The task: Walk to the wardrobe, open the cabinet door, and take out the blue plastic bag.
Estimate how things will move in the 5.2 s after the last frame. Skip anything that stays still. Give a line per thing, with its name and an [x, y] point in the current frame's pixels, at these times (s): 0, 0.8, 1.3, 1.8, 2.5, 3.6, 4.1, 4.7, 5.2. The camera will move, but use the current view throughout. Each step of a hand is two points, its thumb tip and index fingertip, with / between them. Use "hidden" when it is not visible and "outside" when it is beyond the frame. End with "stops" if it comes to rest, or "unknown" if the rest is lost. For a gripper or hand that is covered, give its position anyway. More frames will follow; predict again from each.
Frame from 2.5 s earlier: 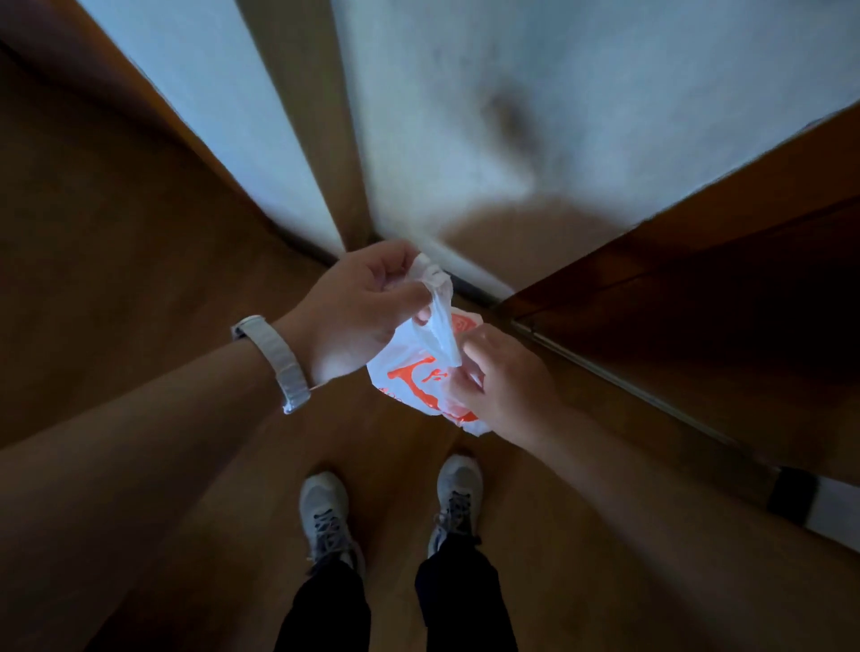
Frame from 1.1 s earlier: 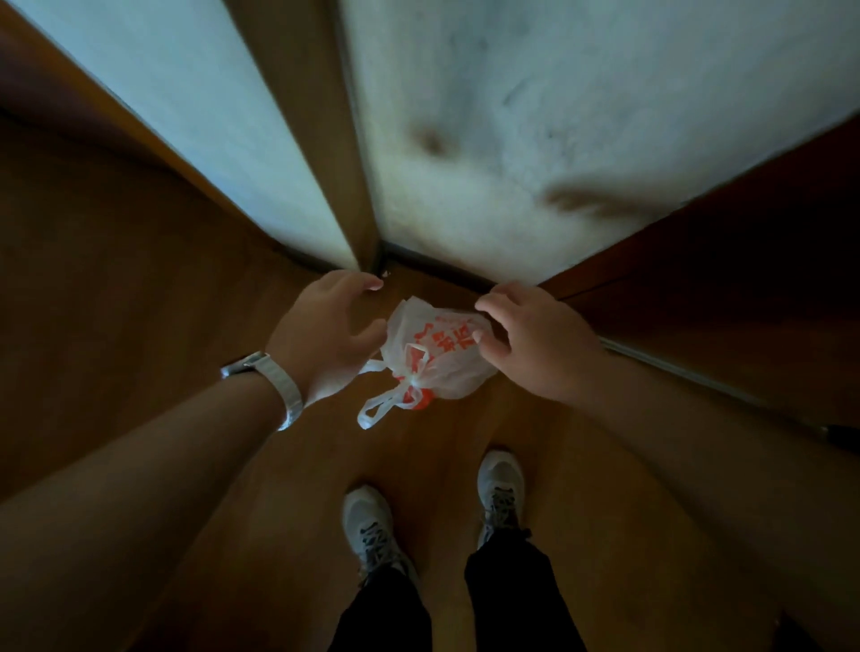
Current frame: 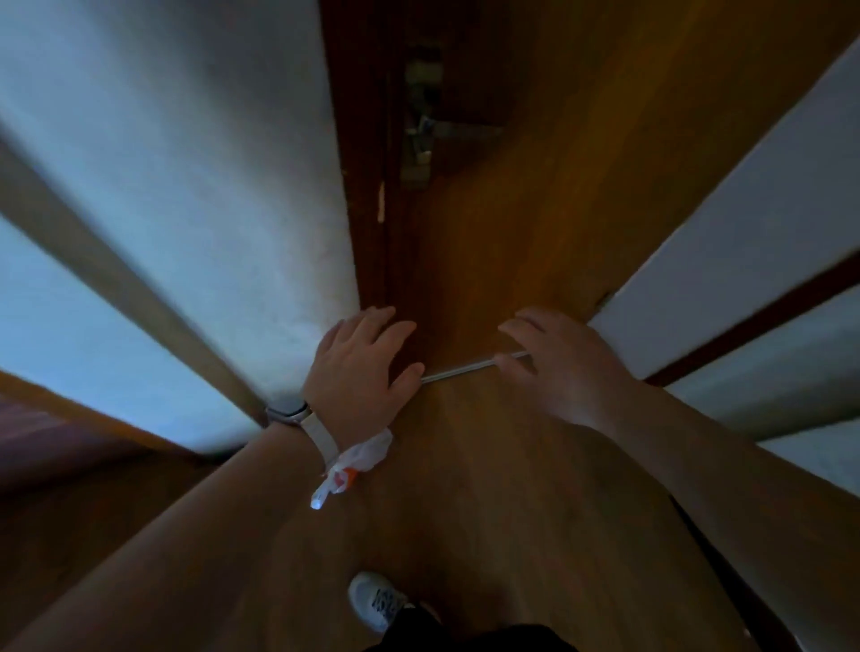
left hand: [418, 363]/[409, 321] outside outside outside unknown
right hand: [500, 352]/[501, 321] outside outside outside unknown

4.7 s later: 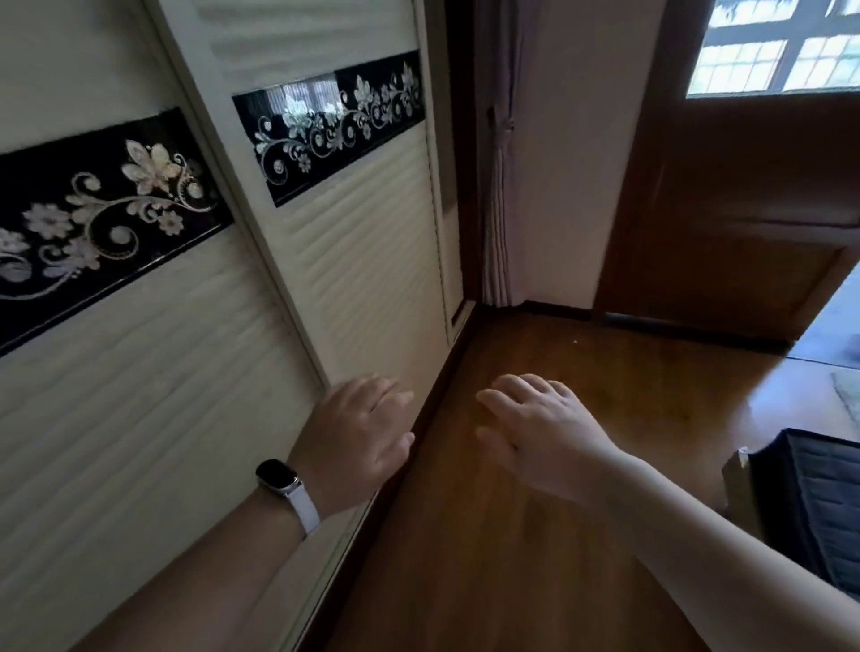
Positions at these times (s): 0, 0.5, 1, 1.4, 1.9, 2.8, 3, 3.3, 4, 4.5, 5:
white louvered sliding wardrobe door with floral band: [356, 229] [356, 229] [356, 229] [356, 229] [329, 120] [366, 110] [372, 103] [384, 96] [404, 86] [418, 129] [418, 129]
left hand: [406, 436]/[402, 404] [311, 301]/[304, 284] [238, 173]/[228, 150] [211, 92]/[203, 68] [213, 85]/[199, 50] [298, 75]/[282, 37] [310, 72]/[296, 39] [328, 68]/[319, 36] [355, 62]/[352, 37] [362, 89]/[350, 56] [318, 128]/[301, 113]
right hand: [479, 428]/[478, 398] [382, 309]/[382, 293] [290, 216]/[291, 196] [247, 169]/[245, 134] [242, 174]/[241, 131] [308, 151]/[308, 108] [322, 147]/[323, 103] [339, 143]/[341, 100] [362, 133]/[366, 96] [365, 126]/[366, 96] [346, 130]/[338, 123]

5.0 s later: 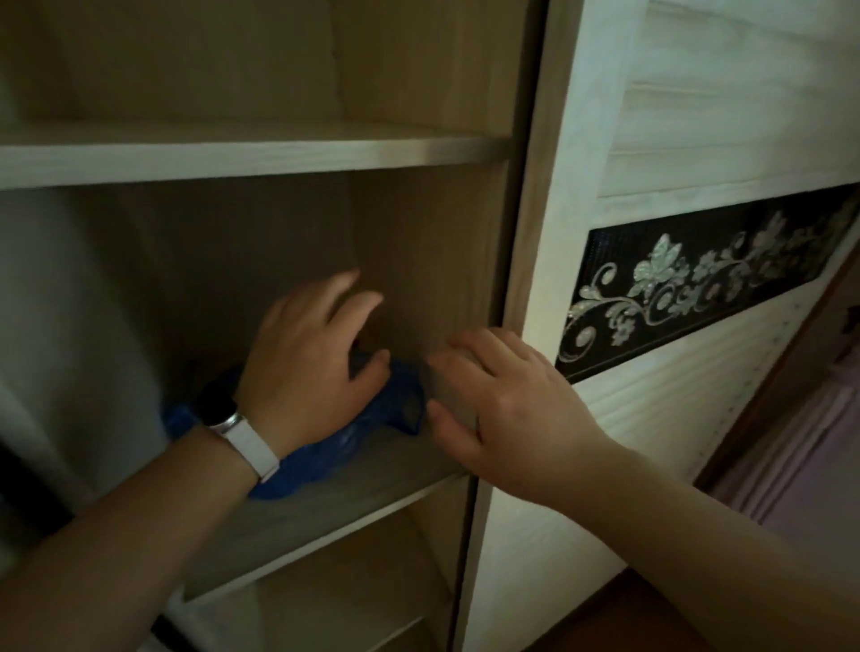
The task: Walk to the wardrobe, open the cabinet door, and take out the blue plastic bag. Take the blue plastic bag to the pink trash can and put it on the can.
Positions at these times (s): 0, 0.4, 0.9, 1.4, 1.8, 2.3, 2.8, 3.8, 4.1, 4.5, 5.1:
blue plastic bag: [329, 437] [329, 437] [329, 437] [184, 455] outside hidden hidden hidden hidden hidden hidden
left hand: [386, 352]/[375, 297] [301, 455]/[281, 410] [332, 476]/[307, 437] [342, 480]/[326, 497] [418, 552]/[413, 538] outside unknown
right hand: [434, 400]/[434, 362] [368, 443]/[367, 388] [344, 438]/[344, 429] [357, 471]/[359, 480] [446, 552]/[463, 574] outside unknown

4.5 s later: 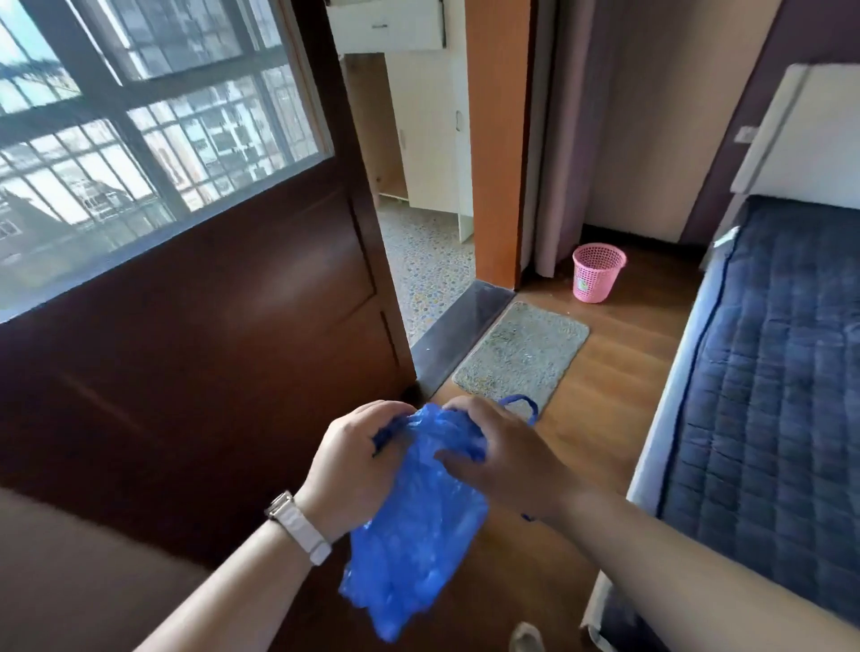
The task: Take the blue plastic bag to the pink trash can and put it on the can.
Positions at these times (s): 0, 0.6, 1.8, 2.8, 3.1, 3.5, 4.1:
blue plastic bag: [417, 518] [497, 302] [572, 147] [639, 107] [632, 86] [635, 81] [672, 70]
left hand: [402, 433]/[418, 417] [500, 269]/[511, 256] [585, 134]/[591, 129] [646, 99]/[648, 99] [639, 82]/[641, 81] [636, 76]/[637, 75] [654, 76]/[656, 72]
right hand: [434, 451]/[441, 410] [516, 304]/[521, 274] [595, 162]/[596, 148] [658, 117]/[661, 109] [649, 97]/[652, 92] [649, 92]/[649, 89] [675, 84]/[676, 86]

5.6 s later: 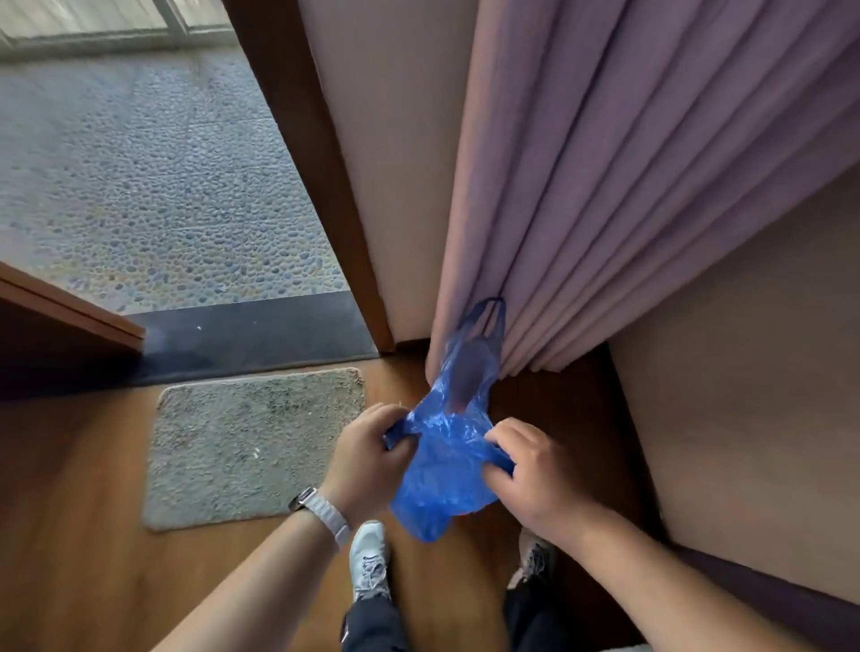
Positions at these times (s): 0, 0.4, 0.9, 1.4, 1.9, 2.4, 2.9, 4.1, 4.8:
blue plastic bag: [450, 444] [460, 434] [452, 439] [449, 449] [454, 462] [444, 465] [434, 471] [459, 477] [452, 480]
left hand: [412, 438]/[413, 437] [426, 439]/[430, 433] [426, 464]/[428, 456] [437, 476]/[429, 444] [437, 479]/[423, 491] [414, 487]/[419, 476] [402, 493]/[403, 484] [434, 529]/[438, 506] [419, 517]/[420, 515]
right hand: [494, 465]/[496, 461] [480, 459]/[481, 454] [465, 479]/[469, 475] [453, 480]/[459, 478] [441, 496]/[444, 499] [441, 484]/[436, 476] [449, 455]/[437, 438] [494, 509]/[496, 508] [496, 506]/[490, 499]

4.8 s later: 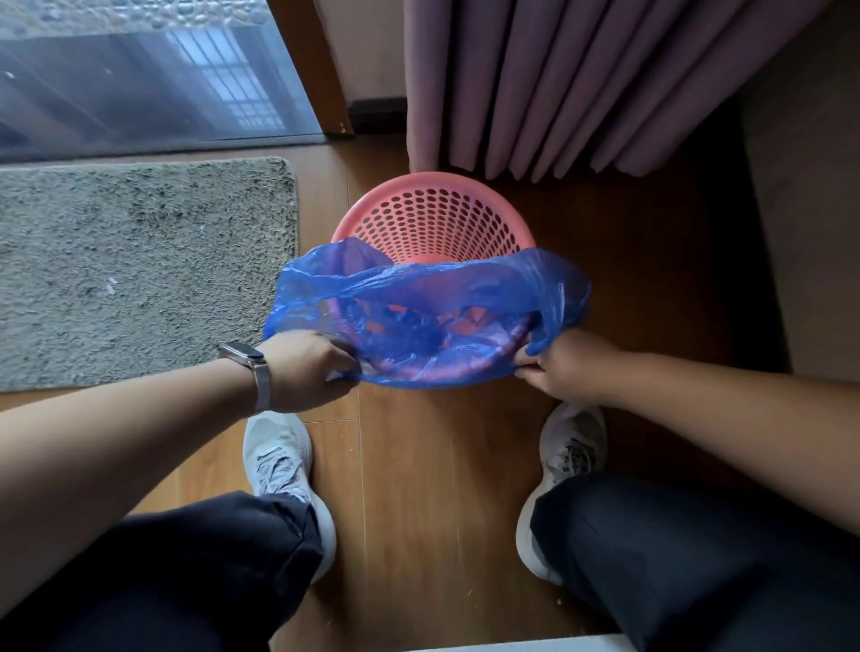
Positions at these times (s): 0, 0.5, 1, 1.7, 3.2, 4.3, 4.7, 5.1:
blue plastic bag: [427, 316] [431, 294] [430, 287] [434, 292] [426, 301] [435, 261] [425, 237] [422, 233]
pink perforated trash can: [433, 276] [433, 276] [433, 276] [433, 278] [429, 295] [437, 252] [425, 230] [423, 221]
left hand: [354, 379]/[358, 376] [380, 327]/[374, 316] [352, 303]/[363, 226] [391, 202]/[375, 196] [340, 292]/[329, 256] [349, 277]/[340, 260] [340, 263]/[336, 249] [342, 257]/[337, 241]
right hand: [512, 370]/[500, 359] [474, 348]/[471, 335] [484, 268]/[482, 210] [486, 215]/[495, 209] [505, 293]/[524, 238] [506, 282]/[524, 266] [496, 267]/[504, 275] [475, 294]/[471, 290]

